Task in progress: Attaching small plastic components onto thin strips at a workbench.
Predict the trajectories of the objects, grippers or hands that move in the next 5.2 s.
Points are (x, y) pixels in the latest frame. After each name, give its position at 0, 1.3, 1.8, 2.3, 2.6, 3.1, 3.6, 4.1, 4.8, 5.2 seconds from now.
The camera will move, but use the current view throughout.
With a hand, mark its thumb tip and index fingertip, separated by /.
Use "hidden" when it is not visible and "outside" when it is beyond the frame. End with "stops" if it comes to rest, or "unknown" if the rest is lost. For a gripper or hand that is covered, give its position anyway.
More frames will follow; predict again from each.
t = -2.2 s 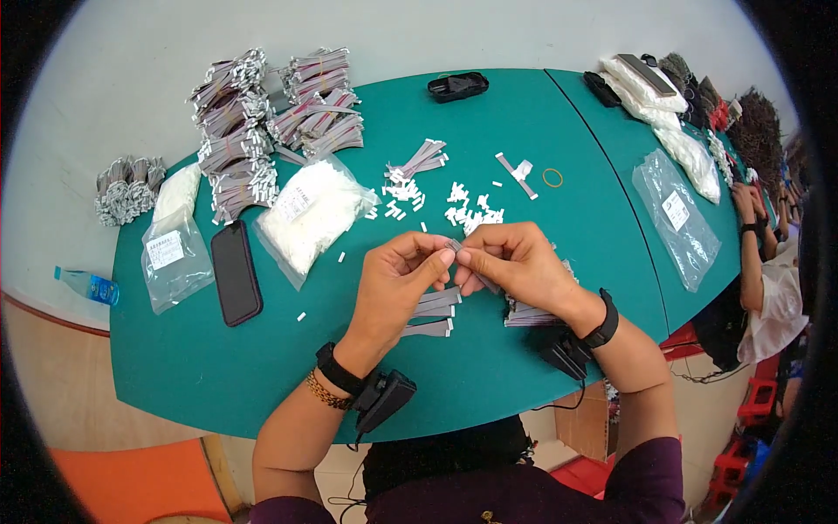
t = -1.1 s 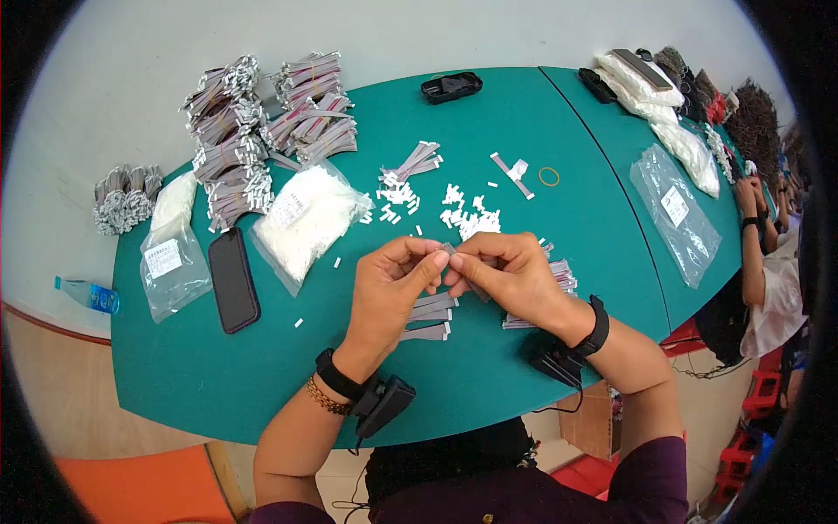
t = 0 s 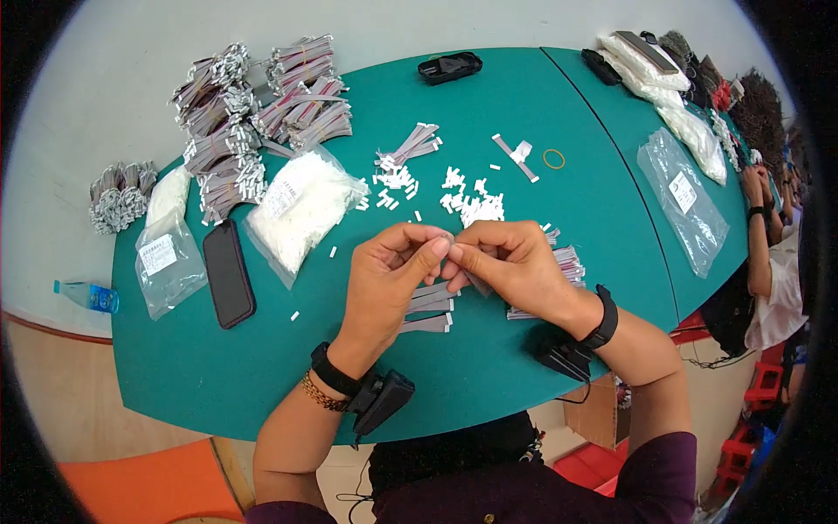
gray ribbon cable strip: (471, 271) (468, 271) (465, 272) (465, 271) (466, 275) (466, 274) (458, 270) (475, 251) (473, 264) (468, 251)
right hand: (457, 249)/(450, 260) (455, 247)/(444, 260) (454, 251)/(450, 260) (459, 246)/(458, 245) (459, 246)/(459, 248) (457, 251)/(458, 248) (454, 246)/(446, 272) (467, 235)/(456, 251) (467, 239)/(454, 271) (459, 247)/(451, 256)

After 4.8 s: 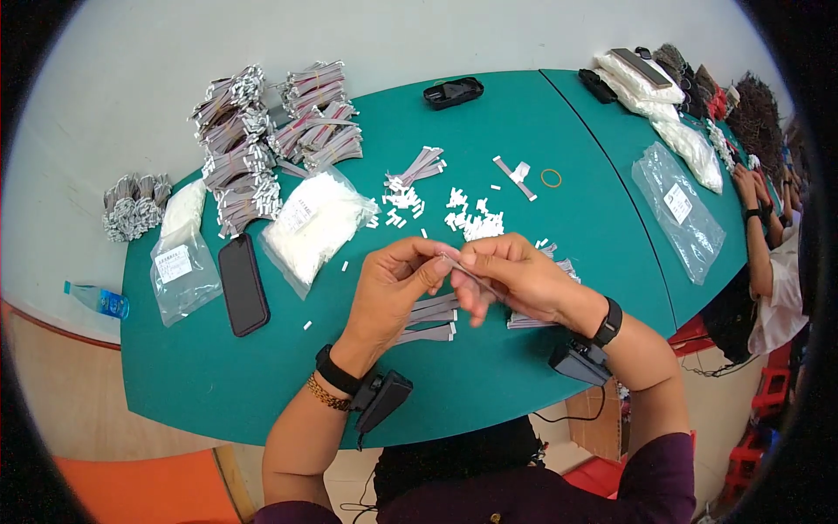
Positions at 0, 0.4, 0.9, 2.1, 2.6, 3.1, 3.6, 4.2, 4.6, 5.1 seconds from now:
gray ribbon cable strip: (474, 276) (469, 265) (472, 271) (494, 237) (493, 241) (489, 261) (486, 263) (486, 257) stops
left hand: (444, 262)/(452, 249) (446, 257)/(450, 249) (441, 254)/(446, 247) (467, 206)/(470, 210) (468, 209)/(473, 213) (462, 226)/(467, 222) (460, 231)/(464, 226) (457, 235)/(463, 231) stops
right hand: (469, 254)/(456, 283) (461, 261)/(454, 270) (461, 253)/(453, 268) (483, 211)/(470, 224) (487, 216)/(473, 226) (473, 235)/(466, 248) (472, 242)/(462, 252) stops

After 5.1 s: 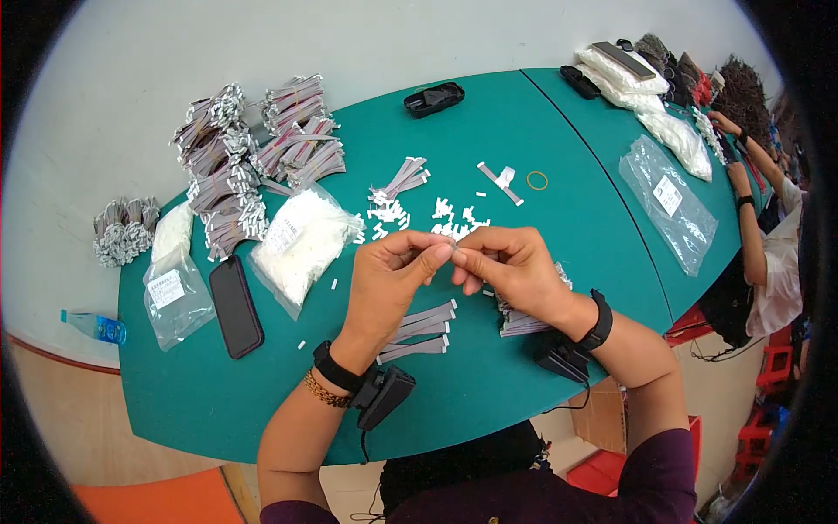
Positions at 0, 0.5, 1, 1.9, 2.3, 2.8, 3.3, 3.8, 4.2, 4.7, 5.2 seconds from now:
gray ribbon cable strip: (475, 263) (480, 262) (498, 247) (501, 243) (501, 244) (493, 257) (490, 260) stops
small white plastic connector: hidden hidden (442, 241) (456, 253) (454, 251) (439, 246) (445, 253) (446, 256) stops
right hand: (460, 258)/(452, 264) (458, 259)/(450, 263) (468, 245)/(459, 253) (472, 240)/(460, 244) (472, 239)/(462, 249) (462, 259)/(455, 268) unknown

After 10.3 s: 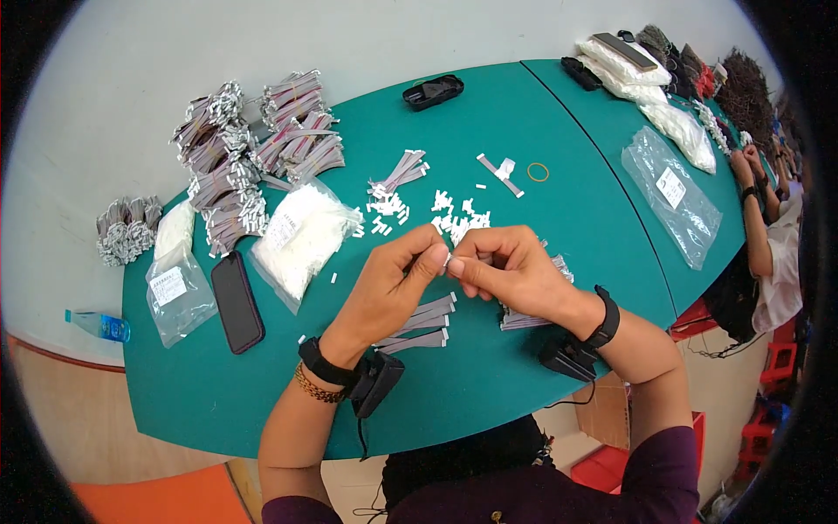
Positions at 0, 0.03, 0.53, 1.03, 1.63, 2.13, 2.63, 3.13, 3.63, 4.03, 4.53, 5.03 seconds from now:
gray ribbon cable strip: (484, 261) (485, 261) (488, 268) (482, 263) (482, 257) (465, 225) (474, 246) (467, 265) (464, 268) stops
small white plastic connector: (446, 262) (447, 262) (445, 262) (444, 262) (440, 252) (502, 193) (480, 290) (488, 297) (483, 301) stops
left hand: (447, 248)/(433, 272) (446, 249)/(433, 271) (448, 255)/(433, 275) (444, 245)/(434, 273) (443, 242)/(435, 264) (435, 252)/(429, 258) (461, 258)/(454, 254) (441, 247)/(442, 241) (442, 245)/(442, 244) (440, 243)/(442, 246) (438, 244)/(445, 246) (442, 249)/(446, 234)
right hand: (454, 266)/(460, 281) (454, 267)/(463, 283) (451, 269)/(459, 286) (450, 264)/(453, 288) (451, 257)/(458, 280) (478, 212)/(481, 223) (473, 225)/(469, 237) (458, 251)/(452, 258) (458, 252)/(449, 259) (459, 250)/(448, 256) (460, 250)/(448, 254) (460, 252)/(450, 262)

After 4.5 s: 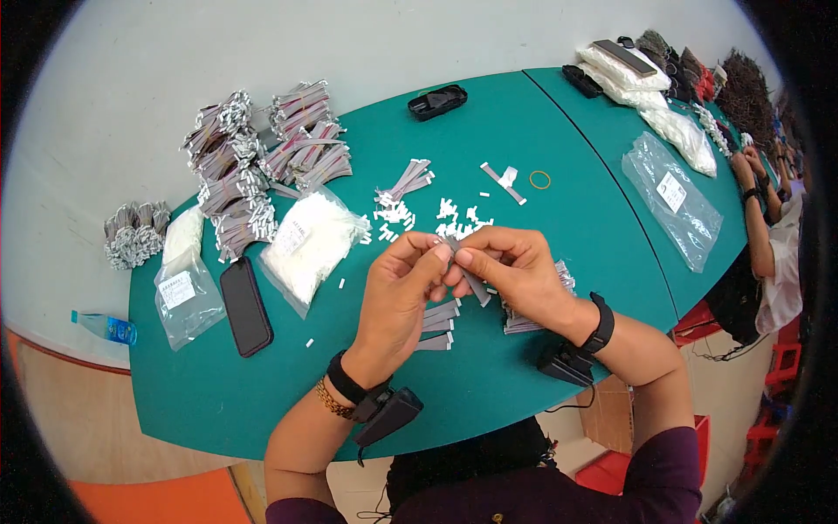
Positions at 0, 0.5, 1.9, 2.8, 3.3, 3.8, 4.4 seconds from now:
gray ribbon cable strip: (469, 274) (471, 278) (478, 261) (497, 237) (500, 239) (502, 240) (493, 254)
left hand: (443, 249)/(449, 251) (447, 255)/(451, 241) (448, 256)/(454, 243) (459, 260)/(458, 251) (468, 281)/(461, 270) (456, 265)/(455, 254) (440, 253)/(444, 241)
right hand: (464, 255)/(452, 260) (464, 258)/(454, 267) (463, 258)/(454, 268) (471, 237)/(465, 251) (466, 239)/(463, 255) (472, 238)/(465, 252) (470, 252)/(461, 261)

